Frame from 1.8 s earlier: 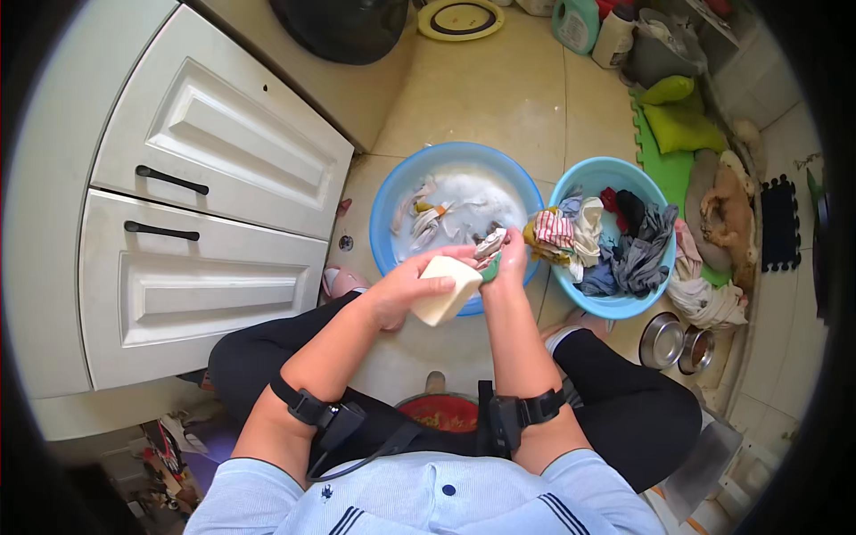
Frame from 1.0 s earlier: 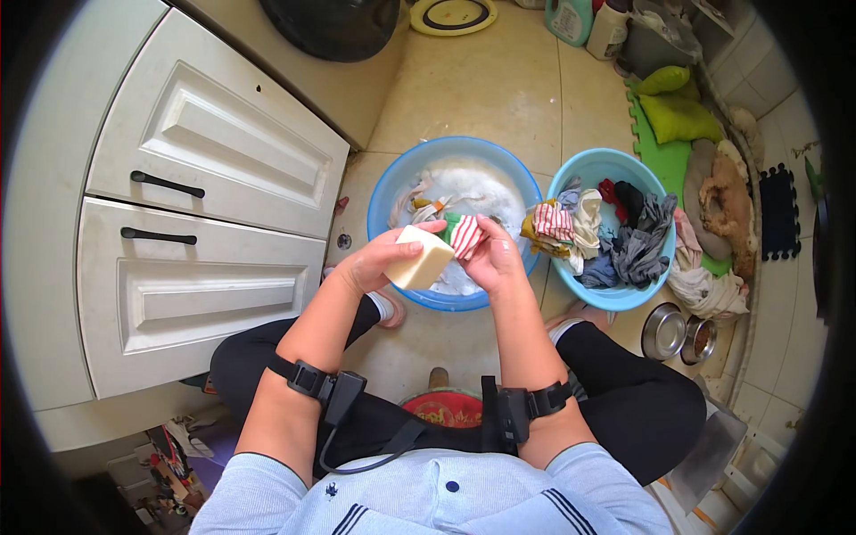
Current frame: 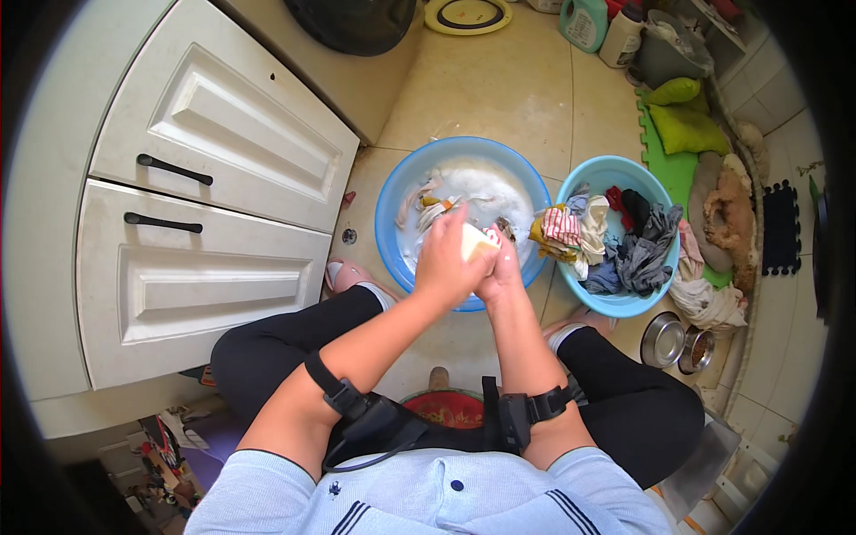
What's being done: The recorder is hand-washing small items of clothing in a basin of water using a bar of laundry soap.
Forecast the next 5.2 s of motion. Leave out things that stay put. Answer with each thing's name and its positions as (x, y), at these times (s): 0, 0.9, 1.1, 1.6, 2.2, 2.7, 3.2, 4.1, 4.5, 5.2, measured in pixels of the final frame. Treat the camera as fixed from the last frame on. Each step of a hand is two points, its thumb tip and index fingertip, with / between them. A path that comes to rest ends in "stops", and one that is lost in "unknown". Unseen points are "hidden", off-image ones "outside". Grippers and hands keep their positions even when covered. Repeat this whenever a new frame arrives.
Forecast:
cream bar of laundry soap: (475, 246) (448, 241) (449, 238) (451, 244) (447, 209) (473, 234) (487, 234) (459, 228) stops
red-and-white striped sock with green patch: (492, 238) (483, 255) (480, 258) (469, 265) (476, 253) (503, 246) (498, 263) (570, 227) stops
left hand: (493, 256)/(464, 208) (458, 236)/(424, 201) (467, 242)/(432, 200) (466, 246)/(433, 210) (462, 207)/(423, 178) (459, 208)/(487, 220) (488, 211)/(472, 207) (452, 200)/(459, 208) stops
right hand: (496, 225)/(463, 223) (488, 219)/(481, 225) (479, 223)/(466, 227) (481, 217)/(444, 220) (490, 228)/(469, 216) (527, 212)/(499, 223) (502, 219)/(496, 221) (576, 221)/(583, 209) (574, 227)/(585, 216) (586, 223)/(594, 207)

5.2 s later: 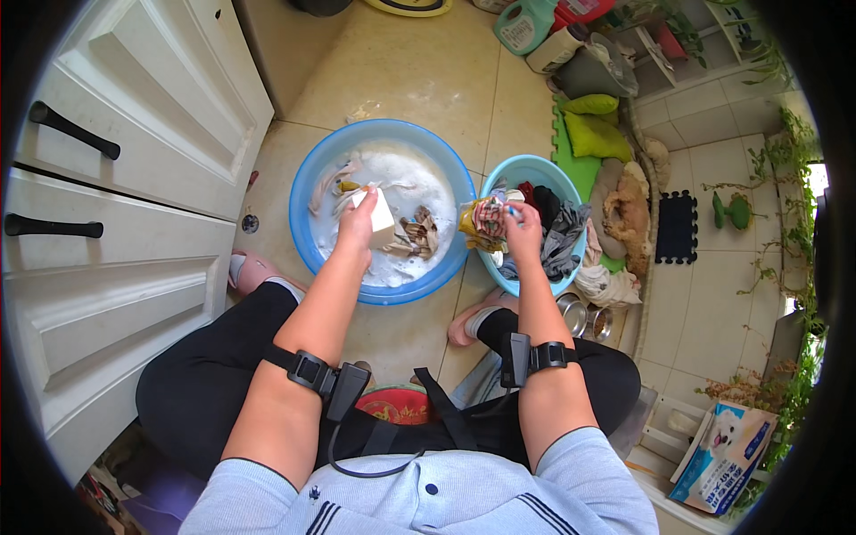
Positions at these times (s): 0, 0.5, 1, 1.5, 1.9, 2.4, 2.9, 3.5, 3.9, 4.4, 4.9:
cream bar of laundry soap: (376, 215) (371, 218) (354, 216) (356, 220) (355, 221) (349, 221) (354, 223) (353, 226) (356, 227) (354, 226) (348, 224)
red-and-white striped sock with green patch: (492, 217) (487, 214) (486, 210) (484, 214) (486, 211) (471, 217) (485, 221) (484, 211) (484, 211) (479, 205) (483, 214)
left hand: (371, 189)/(376, 195) (364, 190)/(373, 196) (347, 184)/(358, 192) (353, 189)/(358, 199) (351, 189)/(361, 197) (349, 190)/(358, 197) (353, 193)/(361, 202) (352, 194)/(358, 202) (353, 195)/(361, 203) (351, 196)/(360, 203) (346, 193)/(357, 201)
right hand: (505, 215)/(514, 201) (475, 232)/(502, 200) (463, 223)/(481, 211) (469, 233)/(479, 217) (461, 223)/(459, 219) (457, 229)/(470, 214) (461, 235)/(485, 212) (466, 224)/(485, 203) (472, 217)/(483, 206) (462, 222)/(468, 211) (428, 232)/(431, 214)

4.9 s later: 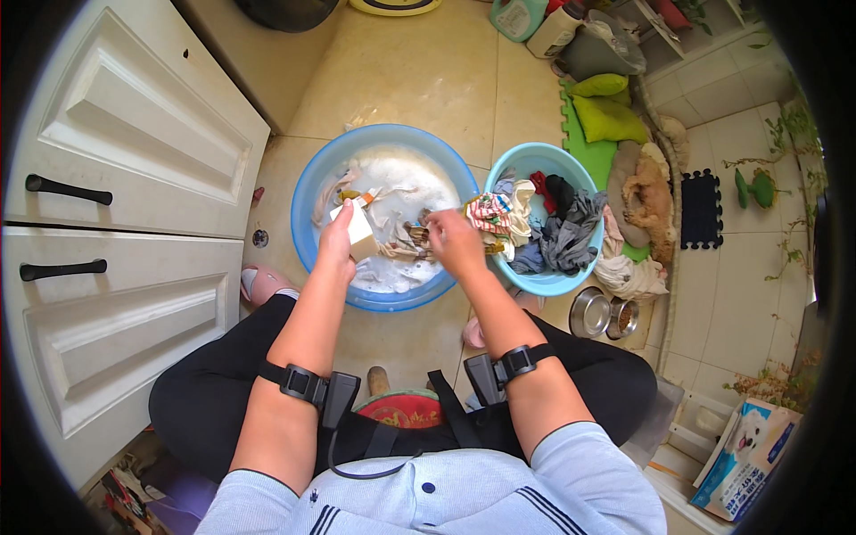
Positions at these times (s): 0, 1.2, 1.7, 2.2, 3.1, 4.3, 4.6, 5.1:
cream bar of laundry soap: (356, 230) (333, 217) (321, 212) (334, 227) (375, 231) (418, 253) (400, 218) (369, 234)
beige garment with brown trim: (412, 239) (407, 247) (412, 237) (409, 225) (389, 224) (428, 225) (409, 252) (414, 236)
left hand: (350, 200)/(364, 206) (317, 187)/(331, 191) (301, 183)/(316, 185) (325, 194)/(339, 200) (368, 208)/(398, 209) (430, 263)/(412, 203) (416, 225)/(389, 172) (357, 204)/(371, 195)
right hand: (439, 233)/(441, 215) (424, 252)/(437, 224) (421, 232)/(423, 226) (433, 207)/(419, 199) (396, 224)/(403, 239) (406, 215)/(385, 206) (400, 215)/(381, 202) (411, 204)/(391, 196)

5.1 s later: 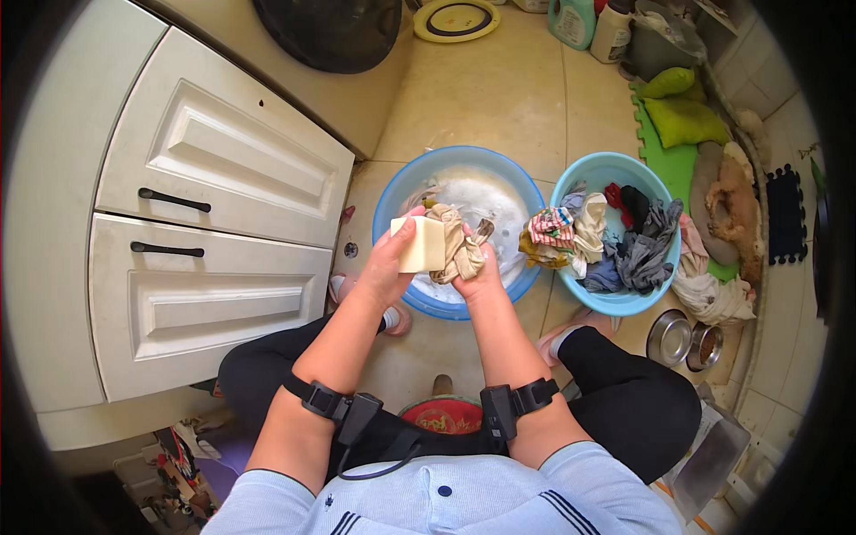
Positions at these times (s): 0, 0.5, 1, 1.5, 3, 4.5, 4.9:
cream bar of laundry soap: (419, 245) (415, 273) (440, 249) (440, 246) (449, 269) (418, 276) (400, 262)
beige garment with brown trim: (460, 247) (458, 244) (455, 249) (449, 279) (456, 236) (451, 216) (440, 216)
left hand: (403, 218)/(423, 212) (407, 246)/(434, 241) (454, 239)/(436, 219) (453, 242)/(417, 206) (464, 280)/(442, 227) (396, 242)/(436, 237) (374, 228)/(422, 222)
right hand: (465, 220)/(447, 213) (455, 230)/(459, 214) (470, 219)/(462, 218) (455, 224)/(443, 224) (465, 217)/(445, 218) (453, 218)/(459, 188) (437, 237)/(449, 185)

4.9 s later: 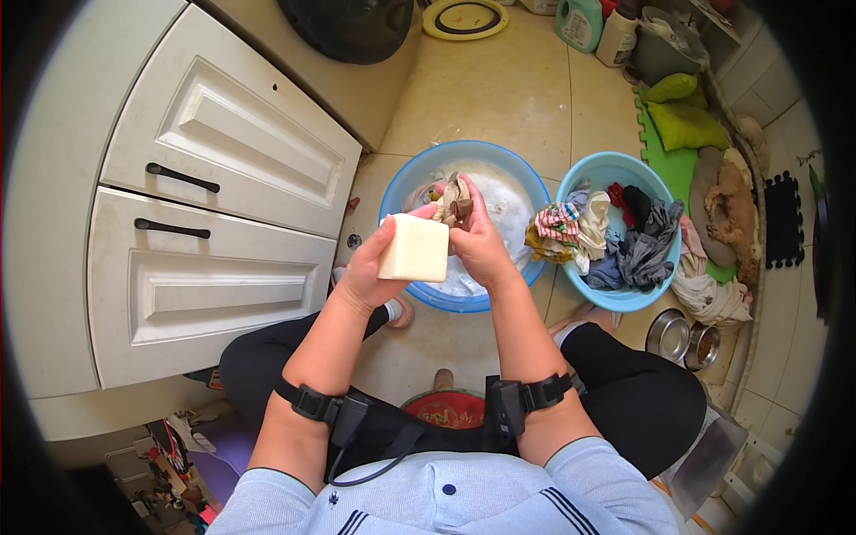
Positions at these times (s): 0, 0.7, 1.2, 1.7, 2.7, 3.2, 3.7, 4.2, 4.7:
cream bar of laundry soap: (413, 249) (393, 237) (408, 255) (417, 258) (432, 210) (460, 230) (405, 229) (403, 234) (362, 207)
beige garment with brown trim: (453, 205) (444, 206) (468, 206) (456, 222) (443, 255) (451, 247) (458, 240) (454, 229) (435, 228)
left hand: (389, 213)/(435, 210) (358, 200)/(413, 194) (400, 225)/(428, 213) (417, 235)/(443, 214) (456, 205)/(430, 172) (475, 238)/(453, 191) (418, 202)/(419, 187) (398, 196)/(429, 200) (332, 169)/(374, 173)
right hand: (450, 226)/(461, 176) (452, 205)/(449, 198) (452, 194)/(455, 193) (452, 202)/(446, 198) (465, 191)/(434, 203) (459, 203)/(433, 204) (475, 184)/(452, 205) (441, 223)/(443, 228) (449, 224)/(445, 225)

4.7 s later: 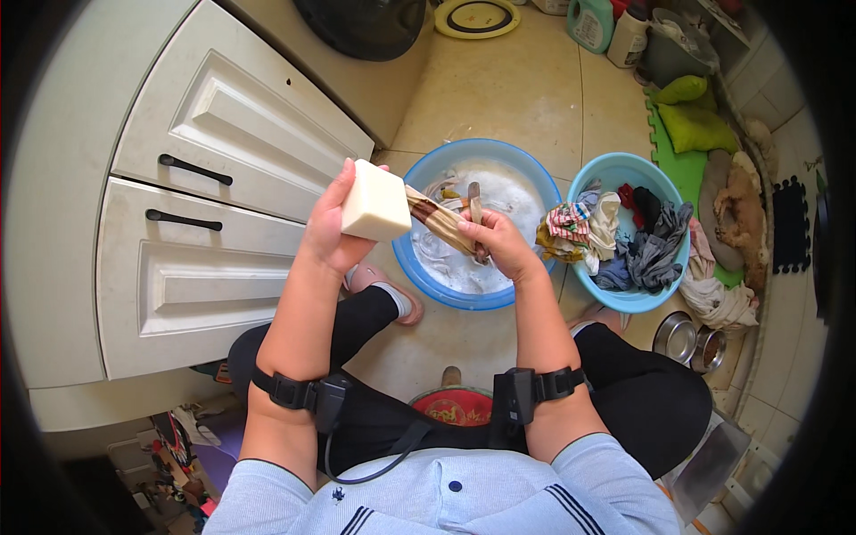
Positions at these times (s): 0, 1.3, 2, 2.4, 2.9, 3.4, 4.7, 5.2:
cream bar of laundry soap: (376, 202) (415, 216) (462, 251) (441, 224) (425, 257) (437, 265) (429, 261) (424, 242)
beige garment with brown trim: (448, 225) (461, 244) (465, 248) (467, 250) (473, 221) (478, 217) (481, 215) (479, 226)
left hand: (347, 164)/(389, 168) (430, 186)/(425, 179) (480, 270)/(470, 210) (445, 205)/(436, 181) (411, 219)/(448, 228) (440, 231)/(462, 232) (404, 220)/(454, 218) (435, 213)/(440, 206)
right hand: (461, 220)/(457, 222) (471, 192)/(445, 208) (465, 209)/(441, 215) (479, 200)/(455, 216) (477, 196)/(477, 198) (469, 201)/(471, 202) (494, 190)/(488, 191) (499, 183)/(484, 198)

